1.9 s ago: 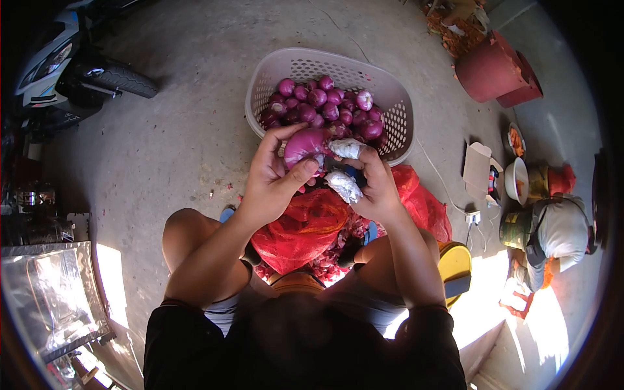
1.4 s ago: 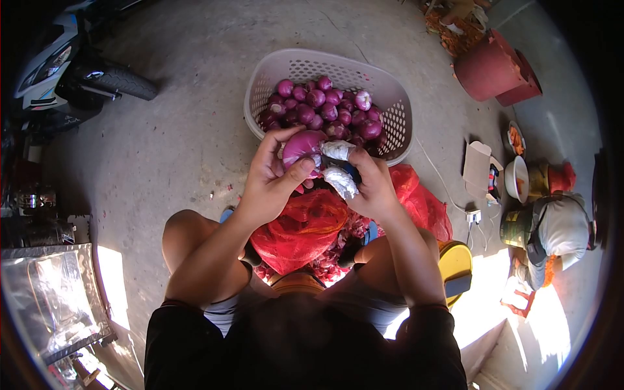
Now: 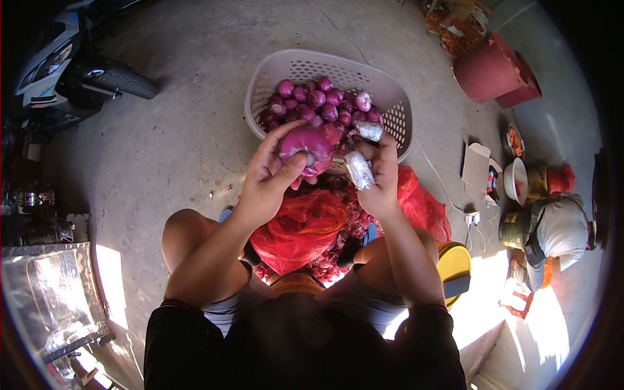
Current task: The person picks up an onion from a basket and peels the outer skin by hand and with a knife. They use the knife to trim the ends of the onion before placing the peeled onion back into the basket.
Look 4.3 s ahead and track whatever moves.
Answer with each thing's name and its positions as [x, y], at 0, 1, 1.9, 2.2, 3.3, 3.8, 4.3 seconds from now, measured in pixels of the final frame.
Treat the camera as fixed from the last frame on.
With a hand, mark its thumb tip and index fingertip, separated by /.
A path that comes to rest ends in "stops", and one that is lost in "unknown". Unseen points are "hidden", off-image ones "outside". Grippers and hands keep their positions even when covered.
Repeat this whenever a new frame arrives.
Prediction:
peeled purple onion: [306, 150] [312, 154] [290, 148] [292, 146] [307, 159] stops
small blue-handled knife: [349, 147] [356, 146] [357, 158] [371, 155] [339, 162] [359, 149] [346, 165]
left hand: [305, 158]/[304, 124] [313, 171]/[311, 129] [290, 166]/[282, 121] [310, 171]/[288, 118] [321, 182]/[308, 136] [322, 187]/[303, 133] [319, 186]/[314, 125]
right hand: [344, 160]/[360, 126] [351, 156]/[358, 131] [345, 168]/[362, 132] [354, 161]/[372, 128] [333, 176]/[336, 150] [342, 172]/[349, 139] [338, 180]/[345, 150]

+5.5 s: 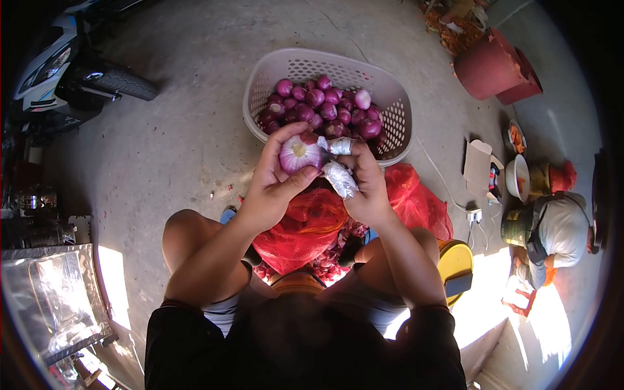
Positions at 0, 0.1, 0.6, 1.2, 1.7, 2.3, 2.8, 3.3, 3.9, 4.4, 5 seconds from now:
peeled purple onion: [301, 155] [301, 153] [301, 153] [304, 152] [302, 148] [307, 152] [297, 148] [292, 140] [294, 142] [292, 146] [295, 149]
small blue-handled knife: [336, 159] [336, 158] [342, 164] [341, 163] [366, 140] [347, 160] [385, 135] [349, 174] [343, 166] [316, 176] [322, 171]
left hand: [315, 172]/[303, 124] [311, 169]/[301, 121] [312, 174]/[298, 122] [312, 170]/[302, 116] [304, 168]/[293, 115] [309, 168]/[301, 122] [289, 160]/[291, 116] [271, 135]/[293, 116] [275, 135]/[294, 122] [265, 133]/[309, 130] [276, 139]/[305, 136]
right hand: [327, 176]/[334, 147] [329, 173]/[335, 146] [331, 181]/[343, 144] [331, 177]/[335, 148] [355, 158]/[367, 120] [332, 172]/[340, 142] [368, 145]/[373, 123] [336, 189]/[349, 140] [332, 184]/[344, 152] [314, 191]/[315, 159] [320, 190]/[320, 166]

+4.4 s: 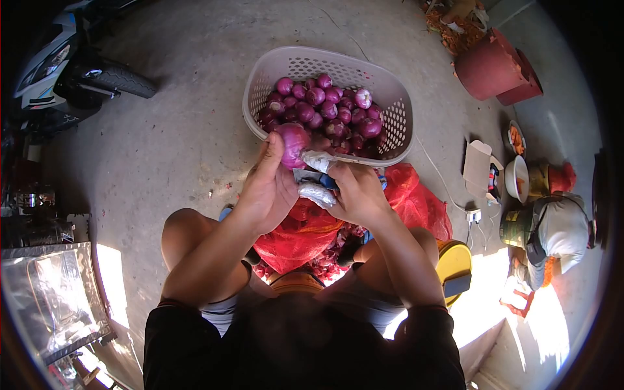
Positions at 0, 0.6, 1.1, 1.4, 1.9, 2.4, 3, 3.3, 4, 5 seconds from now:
peeled purple onion: [293, 145] [296, 149] [295, 148] [296, 148] [295, 148] [295, 152] [300, 156] stops
small blue-handled knife: [317, 176] [323, 171] [319, 175] [325, 170] [326, 169] [349, 153] [333, 169] [341, 163] [331, 171] [355, 160]
left hand: [265, 132]/[310, 129] [276, 138]/[306, 135] [277, 138]/[300, 133] [276, 137]/[297, 132] [277, 137]/[299, 132] [278, 136]/[304, 137] [285, 142]/[303, 135] [288, 143]/[304, 135] [287, 144]/[305, 136] [299, 163]/[304, 128]
right hand: [314, 192]/[316, 160] [321, 190]/[321, 166] [316, 187]/[318, 163] [317, 185]/[322, 161] [315, 183]/[325, 156] [338, 166]/[349, 139] [325, 186]/[327, 154] [330, 179]/[337, 150] [323, 186]/[323, 160] [345, 176]/[353, 141]

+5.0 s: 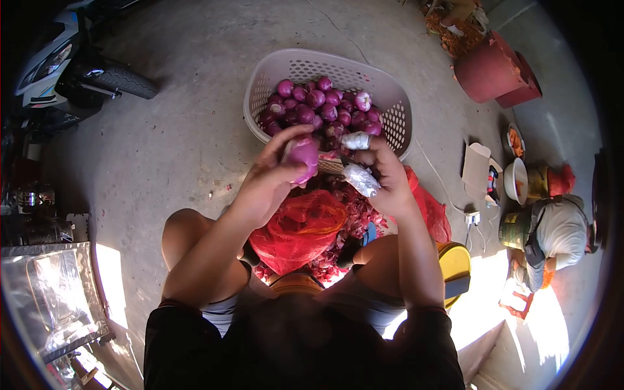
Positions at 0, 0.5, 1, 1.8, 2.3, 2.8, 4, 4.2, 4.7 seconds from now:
peeled purple onion: [301, 159] [307, 164] [308, 164] [310, 176] [299, 148] [304, 78] stops
small blue-handled knife: [355, 162] [344, 172] [352, 168] [364, 161] [359, 180] [356, 185] stops
red mesh bag: [297, 231] [297, 231] [297, 231] [297, 231] [297, 231] [297, 231] [274, 230] [274, 228] [257, 190]
left hand: [300, 164]/[305, 129] [327, 187]/[320, 134] [324, 182]/[315, 137] [318, 186]/[320, 149] [297, 141]/[299, 130] [323, 168]/[324, 158] [284, 234]/[282, 231] [280, 227]/[277, 225] [258, 192]/[257, 191]
right hand: [345, 177]/[353, 143] [340, 189]/[336, 156] [346, 183]/[349, 153] [351, 178]/[358, 147] [352, 190]/[358, 170] [349, 195]/[352, 174] [354, 199]/[356, 176] [352, 199]/[356, 171] [355, 199]/[356, 169]

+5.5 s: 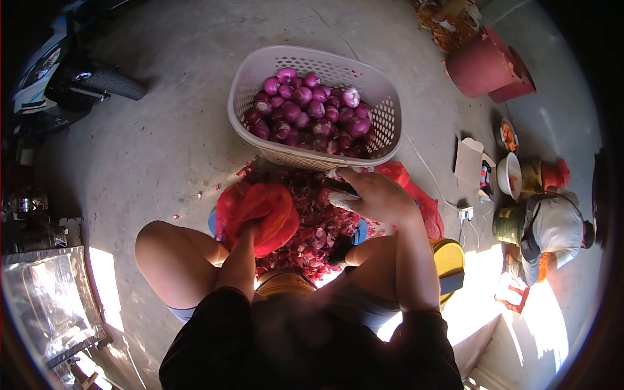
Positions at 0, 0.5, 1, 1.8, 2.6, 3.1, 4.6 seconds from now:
small blue-handled knife: [338, 185] [336, 185] [337, 185] [329, 179] [302, 200] [298, 201] [319, 184]
left hand: [262, 221]/[261, 219] [265, 220]/[265, 218] [263, 209]/[262, 207] [280, 165]/[296, 174] [262, 157]/[292, 167] [271, 162]/[295, 178] [303, 223]/[299, 179]
right hand: [335, 199]/[340, 174] [332, 200]/[336, 174] [332, 199]/[336, 173] [331, 192]/[326, 156] [321, 212]/[305, 180] [323, 215]/[299, 190] [322, 201]/[314, 166]

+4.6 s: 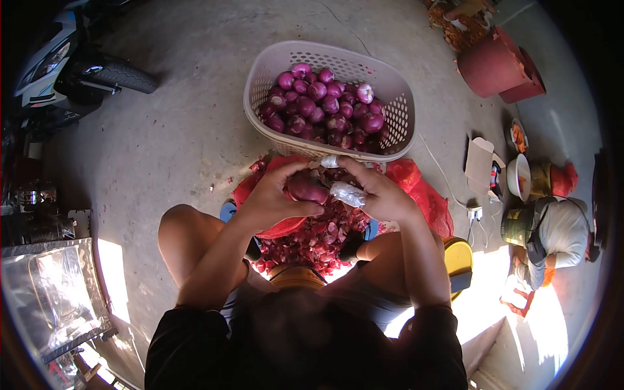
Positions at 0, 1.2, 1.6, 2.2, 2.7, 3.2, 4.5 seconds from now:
small blue-handled knife: [336, 176] [339, 173] [315, 183] [319, 191] [321, 183] [321, 179] [325, 164]
dark red unpeeled onion: [307, 188] [307, 181] [295, 189] [293, 197] [295, 170] [296, 182] [297, 167]
left hand: [320, 215]/[317, 171] [285, 167]/[317, 153] [278, 167]/[311, 161] [275, 168]/[313, 175] [266, 154]/[307, 158] [272, 157]/[316, 174] [304, 192]/[289, 148]
right hand: [339, 193]/[332, 159] [335, 194]/[327, 165] [321, 201]/[315, 173] [330, 198]/[319, 177] [321, 198]/[323, 151] [325, 199]/[319, 168] [325, 180]/[321, 149]

